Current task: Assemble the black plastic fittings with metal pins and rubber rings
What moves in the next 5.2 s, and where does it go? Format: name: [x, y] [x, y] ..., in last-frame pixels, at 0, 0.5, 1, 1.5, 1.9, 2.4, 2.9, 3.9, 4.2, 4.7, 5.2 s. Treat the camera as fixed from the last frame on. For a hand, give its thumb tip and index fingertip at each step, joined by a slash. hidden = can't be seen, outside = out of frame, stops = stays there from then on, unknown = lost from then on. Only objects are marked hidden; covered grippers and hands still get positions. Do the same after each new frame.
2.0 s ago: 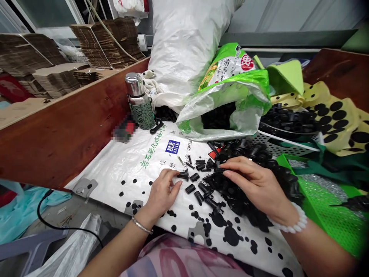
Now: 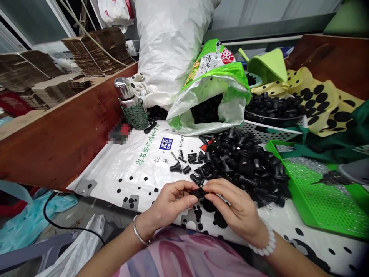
black flanged plastic fitting: [196, 193] [194, 193] [192, 195] [190, 198] [190, 193] [190, 194] [192, 193] [191, 202] [190, 195] [184, 184] [193, 184]
small black plastic sleeve: [202, 192] [199, 193] [197, 195] [195, 198] [194, 194] [194, 193] [196, 193] [195, 202] [194, 196] [194, 178] hidden
left hand: [199, 199]/[201, 190] [194, 196]/[200, 188] [191, 197]/[197, 193] [189, 196]/[195, 196] [190, 194]/[197, 190] [189, 193]/[196, 194] [189, 197]/[197, 187] [189, 195]/[192, 209] [189, 197]/[195, 195] [179, 183]/[183, 181] [183, 189]/[184, 175]
right hand: [210, 196]/[203, 190] [203, 193]/[202, 198] [203, 196]/[200, 200] [200, 199]/[196, 203] [199, 194]/[198, 200] [200, 194]/[197, 199] [198, 190]/[202, 199] [200, 201]/[195, 206] [199, 194]/[198, 199] [200, 183]/[196, 177] [195, 190]/[190, 180]

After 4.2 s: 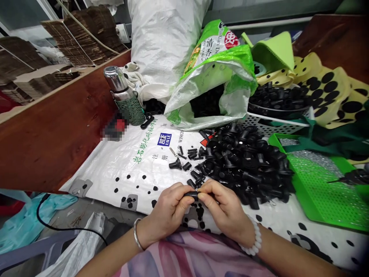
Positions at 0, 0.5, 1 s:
black flanged plastic fitting: [192, 195] [185, 183] [195, 184]
small black plastic sleeve: [197, 196] [196, 176] hidden
left hand: [192, 197]/[198, 194] [180, 183]/[184, 179] [185, 189]/[185, 174]
right hand: [202, 193]/[200, 199] [202, 182]/[198, 175] [198, 190]/[193, 179]

